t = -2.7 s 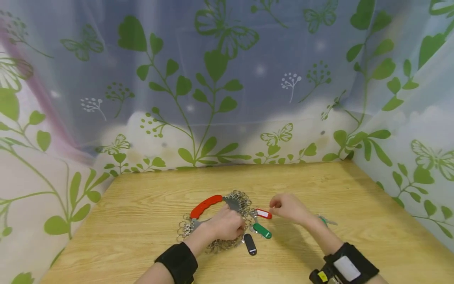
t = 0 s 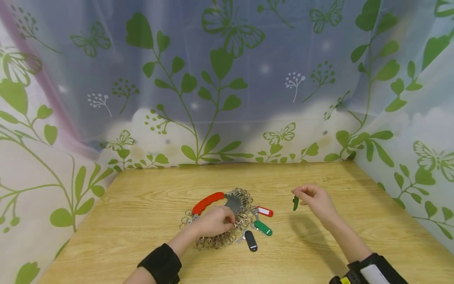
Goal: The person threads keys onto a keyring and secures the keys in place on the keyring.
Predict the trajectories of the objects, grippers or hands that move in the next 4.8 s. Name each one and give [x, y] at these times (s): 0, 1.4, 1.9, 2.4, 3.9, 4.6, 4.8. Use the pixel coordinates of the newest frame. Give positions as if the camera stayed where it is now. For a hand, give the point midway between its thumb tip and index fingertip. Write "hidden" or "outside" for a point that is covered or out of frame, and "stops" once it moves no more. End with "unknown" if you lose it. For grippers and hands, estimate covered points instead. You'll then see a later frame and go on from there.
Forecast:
key with green tag: [296, 202] [272, 230] [251, 229] hidden [262, 227] [252, 231] [251, 231]
right hand: [290, 191] [256, 216] [239, 215] [241, 216] [247, 214] [244, 215] [243, 216]

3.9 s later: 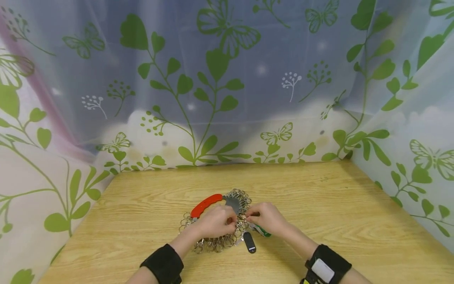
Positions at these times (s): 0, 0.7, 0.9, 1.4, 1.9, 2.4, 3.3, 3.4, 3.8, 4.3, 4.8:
key with green tag: [260, 229] [250, 233] [249, 233] [246, 230] [247, 231] [248, 233] [249, 229] stops
right hand: [245, 215] [243, 217] [241, 217] [240, 215] [240, 216] [236, 218] [241, 214] stops

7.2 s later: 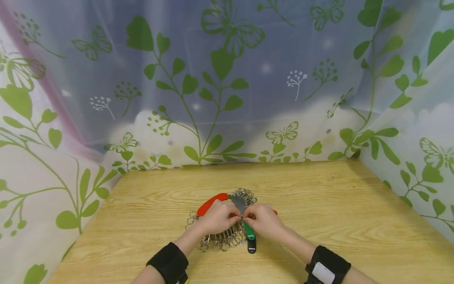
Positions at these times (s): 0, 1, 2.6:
key with green tag: [249, 230] [249, 229] [240, 247]
left hand: [241, 215] [241, 214] [239, 226]
right hand: [243, 215] [243, 215] [239, 229]

